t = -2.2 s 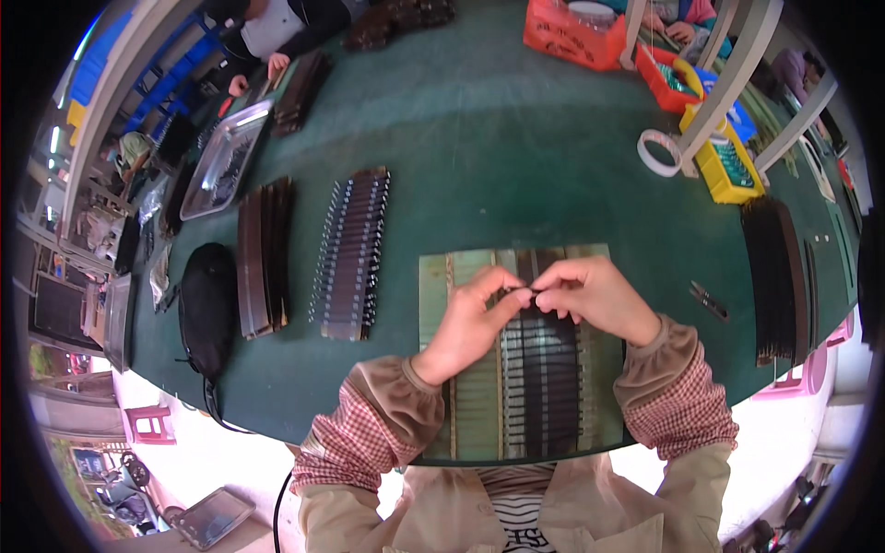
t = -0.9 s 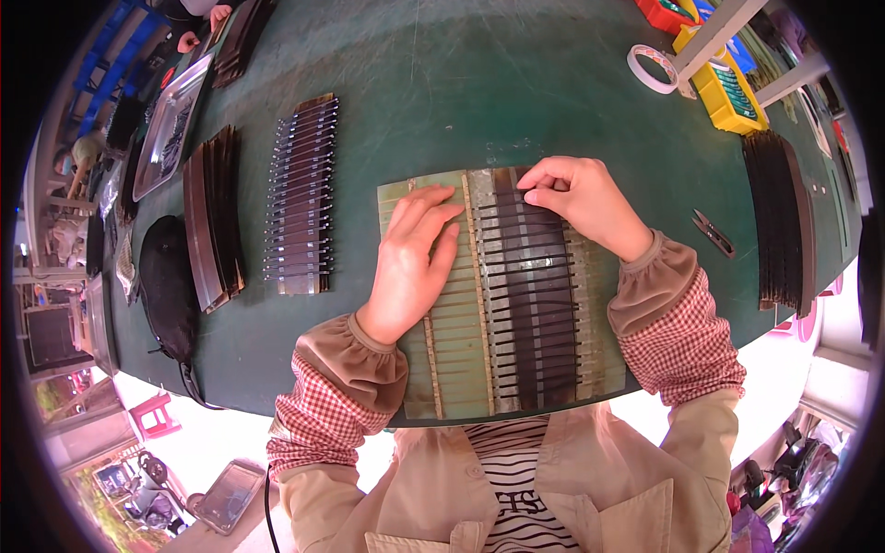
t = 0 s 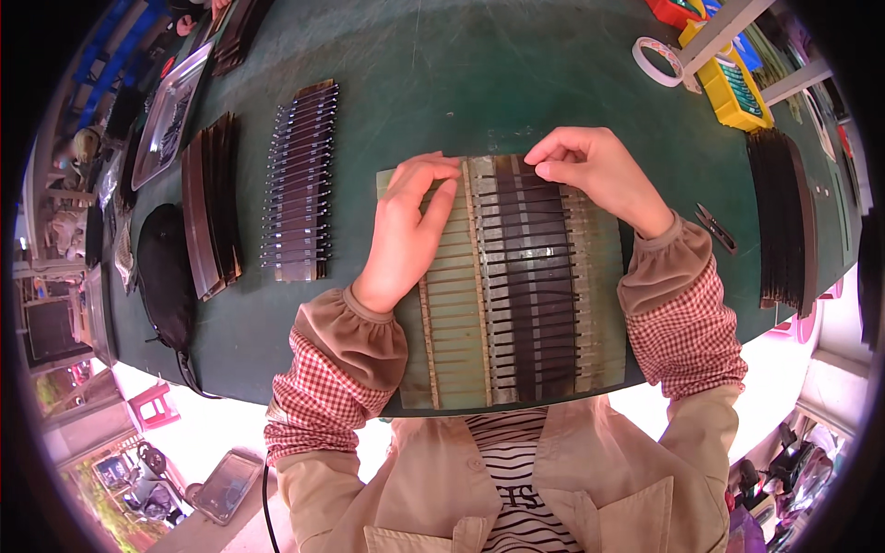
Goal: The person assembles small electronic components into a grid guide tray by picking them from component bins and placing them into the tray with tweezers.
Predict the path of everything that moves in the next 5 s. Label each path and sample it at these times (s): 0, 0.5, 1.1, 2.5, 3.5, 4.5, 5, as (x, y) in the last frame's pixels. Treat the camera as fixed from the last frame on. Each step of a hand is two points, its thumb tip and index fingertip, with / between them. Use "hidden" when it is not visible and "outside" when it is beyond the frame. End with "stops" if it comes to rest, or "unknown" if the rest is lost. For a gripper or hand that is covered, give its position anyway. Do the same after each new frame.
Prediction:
left hand: (454, 189)/(457, 178) (456, 199)/(467, 177) (460, 219)/(495, 187) (336, 248)/(326, 232) (330, 308)/(318, 290) (340, 328)/(331, 306) (338, 327)/(325, 311)
right hand: (538, 170)/(532, 165) (532, 174)/(529, 167) (570, 155)/(575, 150) unknown

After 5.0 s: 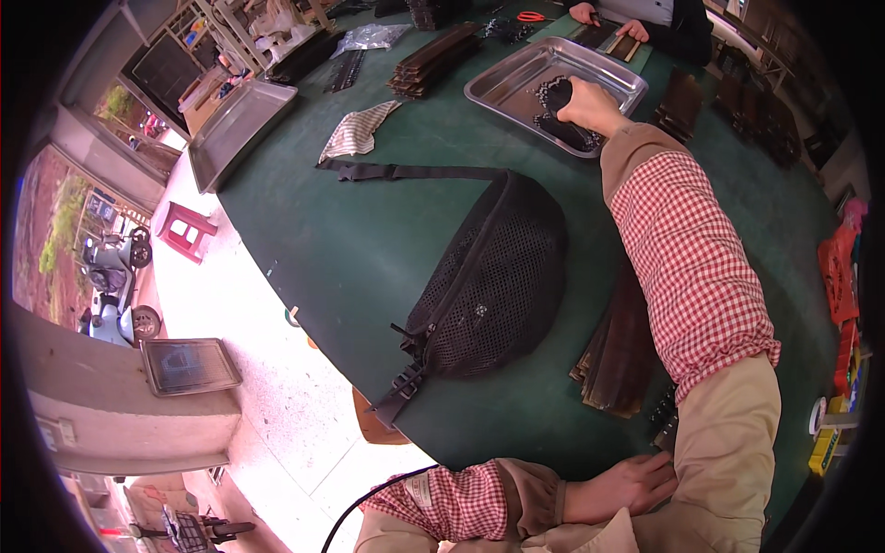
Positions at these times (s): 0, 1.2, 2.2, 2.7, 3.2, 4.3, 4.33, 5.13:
bunch of black wires with metal tips: (559, 97) (626, 66) (819, 404) (776, 382) (782, 394) (787, 407) stops
small black thread snips: hidden hidden hidden hidden hidden (786, 463) (787, 463) (766, 521)
left hand: (655, 497)/(661, 483) (650, 479)/(673, 463) (634, 426)/(652, 422) (623, 404)/(638, 398) (620, 396)/(638, 387) (647, 432)/(663, 418) (659, 439)/(677, 424) (731, 452)/(740, 443)
right hand: (566, 119)/(569, 86) (620, 76)/(620, 68) (814, 405)/(817, 383) (762, 401)/(785, 358) (774, 402)/(791, 384) (801, 440)/(793, 438) (800, 445)/(791, 443) (771, 424)/(772, 421)

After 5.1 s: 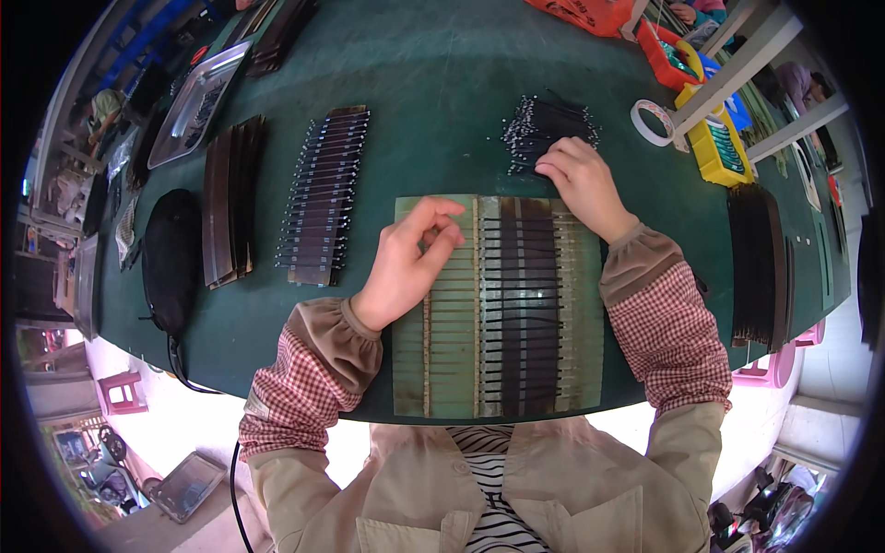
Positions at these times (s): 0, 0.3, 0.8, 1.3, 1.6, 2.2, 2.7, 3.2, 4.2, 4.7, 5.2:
roll of translucent green tape: (370, 424) (370, 424) (370, 424) (370, 424) (370, 424) (370, 424) (370, 424) (385, 425) (517, 438) (495, 448) (494, 451)
single thin black wire: hidden (534, 163) (495, 223) (506, 209) (504, 211) (522, 212) hidden hidden hidden hidden hidden
left hand: (449, 232)/(457, 214) (460, 208)/(468, 201) (490, 218)/(487, 224) (460, 221)/(463, 208) (457, 224)/(464, 211) (450, 227)/(475, 196) (315, 420)/(300, 411) (363, 408)/(367, 405) (496, 442)/(504, 438) (497, 490)/(511, 477) (498, 491)/(511, 478)
right hand: (542, 167)/(546, 163) (552, 156)/(543, 135) (500, 224)/(471, 179) (525, 206)/(517, 190) (519, 209)/(513, 192) (586, 190)/(591, 181) (627, 224)/(620, 221) (627, 238)/(616, 227) (575, 317)/(574, 314) (507, 181)/(507, 178) (507, 187)/(506, 182)

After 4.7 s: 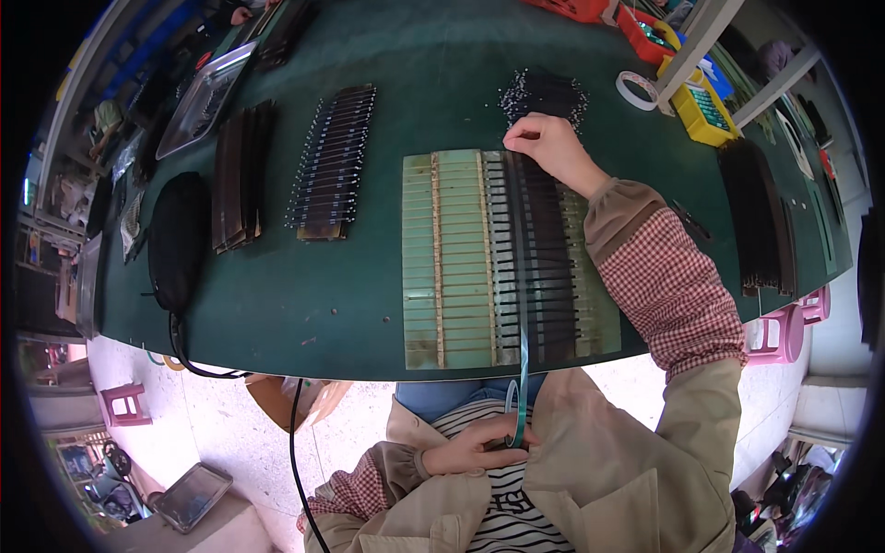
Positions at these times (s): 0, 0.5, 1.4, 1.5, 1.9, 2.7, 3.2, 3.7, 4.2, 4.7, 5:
right hand: (508, 143)/(507, 141) (509, 149)/(507, 145) (545, 166)/(515, 147) (540, 177)/(512, 158) (538, 200)/(509, 183) (545, 206)/(514, 185) (543, 231)/(511, 211) (556, 231)/(531, 202) (542, 267)/(518, 237) (559, 269)/(524, 243) (565, 272)/(529, 247)

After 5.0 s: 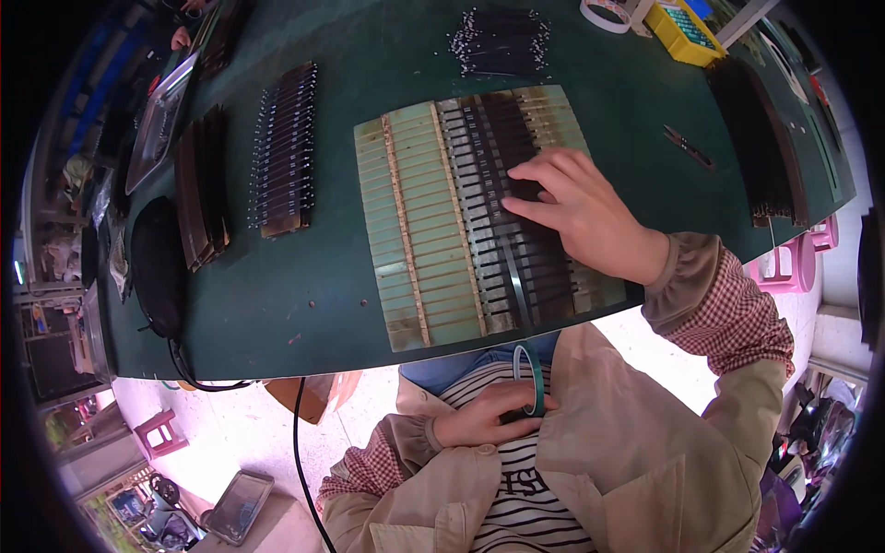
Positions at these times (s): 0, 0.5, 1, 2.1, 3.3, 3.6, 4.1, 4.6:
roll of translucent green tape: (528, 377) (527, 373) (527, 376) hidden (522, 353) stops
right hand: (551, 218)/(504, 196) (540, 259)/(501, 230) (550, 263)/(512, 230) (555, 319)/(520, 288) (567, 238)/(560, 216) (540, 203)/(545, 194) (525, 203)/(530, 193) (497, 212)/(501, 206)

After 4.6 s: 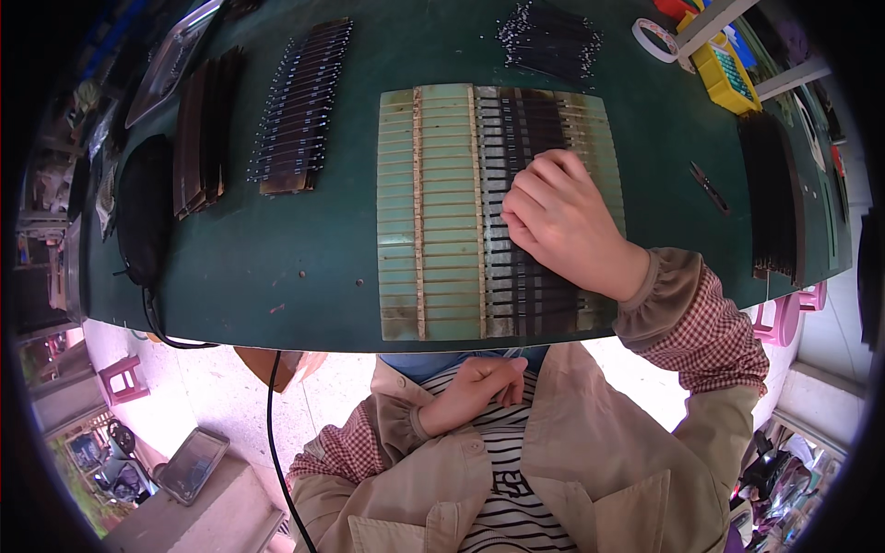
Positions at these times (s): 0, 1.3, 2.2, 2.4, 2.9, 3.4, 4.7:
small black thread snips: (709, 187) (709, 187) (708, 189) (693, 189) (544, 326) (674, 247) hidden
roll of translucent green tape: (509, 364) (492, 376) (515, 386) (516, 393) (519, 393) (520, 383) (533, 383)
left hand: (518, 360)/(517, 399) (509, 353)/(511, 371) (515, 356)/(521, 357) (513, 359)/(517, 360) (518, 359)/(519, 362) (534, 377)/(531, 373) (540, 429)/(552, 412)
right hand: (516, 216)/(523, 212) (540, 200)/(554, 196) (701, 190)/(706, 174) (680, 205)/(679, 187) (567, 335)/(544, 321) (671, 264)/(678, 242) (543, 93)/(540, 88)

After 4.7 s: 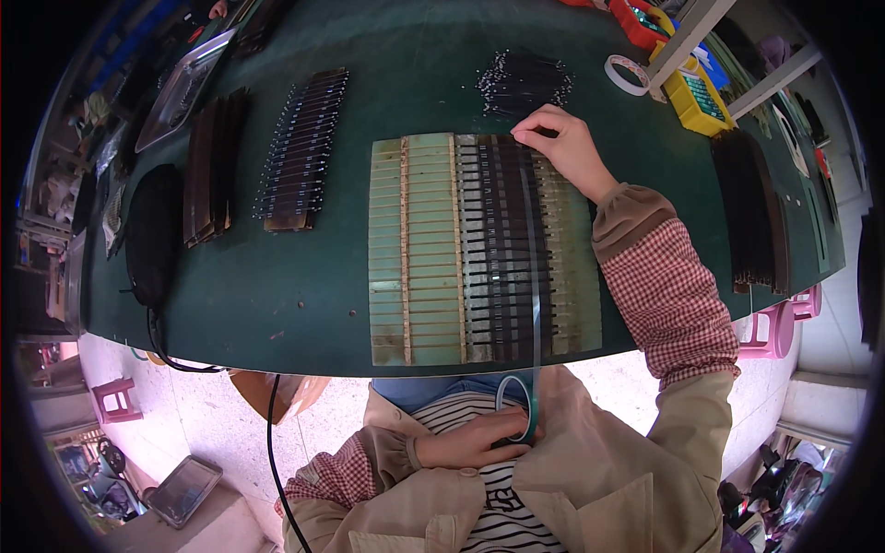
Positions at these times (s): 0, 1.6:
right hand: (519, 138)/(516, 132) (557, 194)/(522, 170)

